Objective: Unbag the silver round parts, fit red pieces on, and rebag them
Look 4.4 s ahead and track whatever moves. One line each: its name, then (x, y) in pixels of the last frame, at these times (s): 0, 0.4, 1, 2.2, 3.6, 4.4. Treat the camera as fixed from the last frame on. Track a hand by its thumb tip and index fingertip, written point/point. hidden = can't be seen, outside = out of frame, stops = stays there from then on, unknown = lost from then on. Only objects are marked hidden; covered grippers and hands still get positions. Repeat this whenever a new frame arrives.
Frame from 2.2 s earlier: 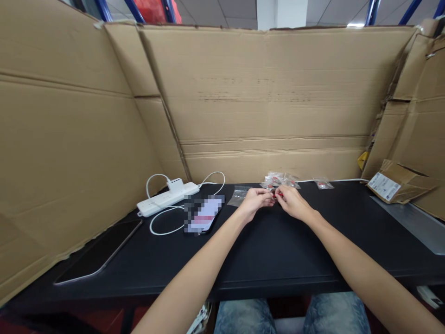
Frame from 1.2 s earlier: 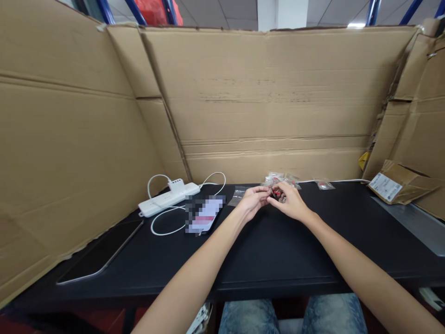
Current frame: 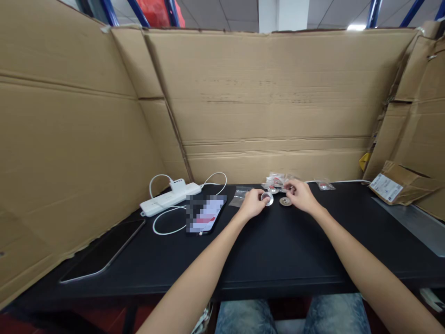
silver round ring part: (285, 201) (285, 201) (283, 203) (274, 192) stops
small red piece: (288, 190) (297, 198) (286, 199) (276, 191) stops
left hand: (270, 199)/(270, 200) (268, 201)/(266, 201) (272, 199)/(270, 197) (276, 192)/(275, 191) (277, 192)/(275, 191) (273, 189)/(270, 192)
right hand: (288, 193)/(282, 188) (293, 206)/(297, 205) (285, 201)/(285, 202) (280, 192)/(276, 191) (276, 192)/(274, 192) (270, 199)/(276, 190)

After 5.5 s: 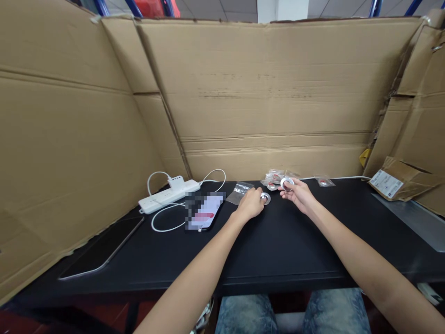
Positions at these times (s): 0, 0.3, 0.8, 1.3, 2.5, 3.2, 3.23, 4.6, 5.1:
silver round disc part: (265, 198) (267, 195) (268, 192) (269, 192) (269, 192) (269, 186) (269, 186) (270, 192) (271, 196)
silver round ring part: (286, 183) (281, 188) (281, 187) (278, 190) (271, 191) (270, 185) (271, 185) (272, 190) (273, 195)
small red piece: (284, 188) (276, 194) (279, 193) (276, 195) hidden (269, 186) (270, 186) (275, 189) (275, 196)
left hand: (265, 198)/(264, 197) (267, 197)/(270, 192) (270, 192)/(269, 192) (270, 192)/(269, 191) (270, 193)/(273, 191) (267, 182)/(271, 181) (268, 182)/(270, 181) (271, 187)/(273, 188) (273, 191)/(275, 193)
right hand: (282, 182)/(285, 181) (277, 187)/(277, 186) (279, 186)/(279, 185) (276, 188)/(275, 188) (272, 194)/(264, 188) (272, 190)/(267, 178) (272, 190)/(267, 178) (278, 189)/(280, 184) (276, 195)/(275, 186)

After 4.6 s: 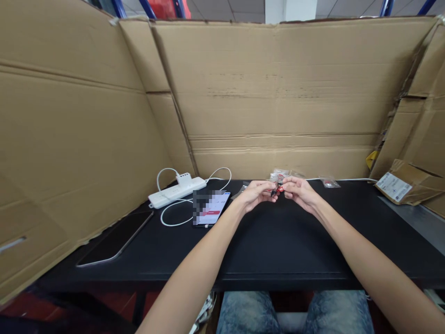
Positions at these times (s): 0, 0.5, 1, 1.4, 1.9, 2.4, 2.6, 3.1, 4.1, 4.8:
silver round disc part: (275, 191) (276, 195) (274, 205) (277, 210) (276, 210) (277, 211) (275, 211) (272, 201) (270, 194) (285, 185)
silver round ring part: (277, 189) (278, 194) (276, 204) (279, 209) (277, 209) (278, 210) (276, 210) (273, 201) (272, 193) (285, 185)
small red piece: (280, 188) (280, 196) (279, 202) (281, 208) hidden hidden hidden (276, 198) (275, 196) (288, 185)
small clear plastic bag: (241, 190) (241, 190) (241, 190) (241, 190) (241, 190) (241, 190) (241, 190) (241, 190) (241, 190) (250, 191)
left hand: (276, 187)/(278, 188) (278, 190)/(279, 192) (278, 204)/(280, 203) (281, 213)/(282, 211) (281, 212)/(280, 211) (281, 214)/(281, 212) (281, 211)/(280, 211) (277, 196)/(278, 202) (276, 187)/(278, 196) (249, 179)/(247, 181)
right hand: (283, 188)/(285, 184) (281, 194)/(280, 185) (279, 204)/(270, 195) (281, 213)/(270, 212) (281, 212)/(273, 208) (280, 215)/(276, 212) (279, 214)/(277, 209) (277, 201)/(277, 195) (276, 194)/(278, 193) (289, 185)/(291, 184)

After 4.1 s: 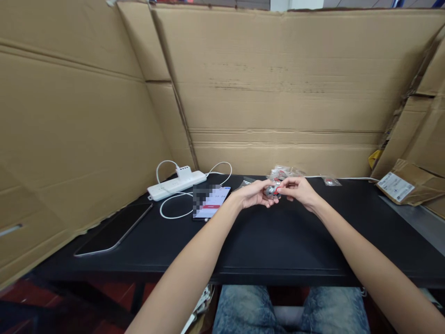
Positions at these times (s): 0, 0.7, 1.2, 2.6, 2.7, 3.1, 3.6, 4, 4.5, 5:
silver round disc part: (272, 190) (286, 182) (276, 183) (280, 193) (280, 192) (278, 185) (281, 189) (280, 185) stops
silver round ring part: (273, 189) (287, 182) (277, 183) (281, 193) (281, 192) (279, 185) (281, 189) (281, 185) stops
small red piece: (276, 192) (290, 182) (280, 186) (285, 192) (285, 192) (279, 181) (281, 189) (281, 183) (284, 179) (284, 183)
small clear plastic bag: (243, 185) (251, 186) (264, 190) (278, 199) (279, 199) (279, 184) (281, 183) (282, 181) (284, 174) (282, 178)
left hand: (278, 183)/(279, 192) (250, 174)/(248, 177) (262, 185)/(263, 185) (287, 196)/(287, 192) (287, 193)/(287, 189) (280, 179)/(277, 176) (279, 176)/(278, 176) (281, 182)/(280, 182) (276, 183)/(275, 181) (277, 185)/(276, 183)
right hand: (277, 190)/(280, 189) (290, 181)/(293, 181) (281, 185)/(283, 184) (282, 195)/(284, 194) (284, 193)/(284, 191) (287, 179)/(288, 176) (285, 182)/(287, 185) (286, 182)/(288, 183) (288, 181)/(288, 184) (288, 185)/(287, 187)

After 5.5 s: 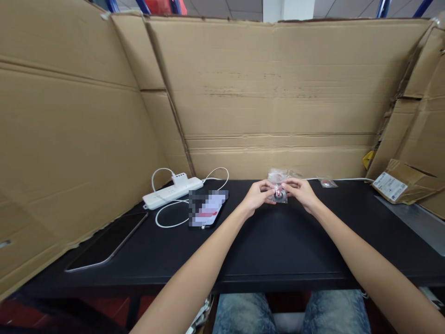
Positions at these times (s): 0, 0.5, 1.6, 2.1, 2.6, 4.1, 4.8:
silver round disc part: (279, 194) (281, 197) (279, 198) (282, 201) (283, 208) (298, 185) (341, 181)
silver round ring part: (279, 194) (282, 197) (280, 198) (283, 201) (283, 207) (299, 185) (342, 181)
small red piece: (279, 192) (283, 195) (282, 197) (284, 200) (284, 204) (301, 182) (343, 178)
small clear plastic bag: (277, 188) (280, 192) (279, 192) (281, 197) (281, 202) (296, 180) (340, 176)
left hand: (280, 189)/(275, 189) (278, 185)/(278, 186) (274, 186)/(274, 182) (281, 190)/(278, 183) (276, 194)/(275, 197) (266, 185)/(264, 189) (269, 191)/(267, 198)
right hand: (281, 186)/(280, 185) (285, 183)/(284, 183) (287, 182)/(286, 187) (278, 190)/(278, 192) (279, 194)/(280, 196) (302, 182)/(305, 183) (343, 177)/(344, 175)

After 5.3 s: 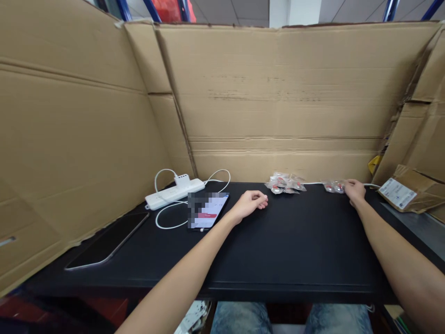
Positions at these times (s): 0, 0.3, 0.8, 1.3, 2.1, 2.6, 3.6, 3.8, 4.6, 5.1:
small clear plastic bag: (337, 186) (342, 187) (338, 189) (344, 192) stops
clear bag with silver part: hidden hidden (294, 187) (294, 187) (283, 198) (273, 199) (269, 195) (269, 197) stops
left hand: (269, 196)/(268, 202) (269, 198)/(268, 202) (272, 206)/(271, 202) (275, 209)/(273, 200) (279, 197)/(279, 205) (277, 200)/(276, 195) (267, 185)/(269, 183) (267, 185)/(268, 185) (273, 193)/(273, 196) (270, 191)/(270, 193)
right hand: (344, 183)/(344, 182) (341, 185)/(343, 184) (329, 193)/(338, 184) (298, 195)/(297, 187) (278, 204)/(279, 199) (280, 195)/(279, 189) (275, 197)/(275, 197) (274, 200)/(275, 200) (276, 195)/(279, 197) (277, 191)/(279, 201)

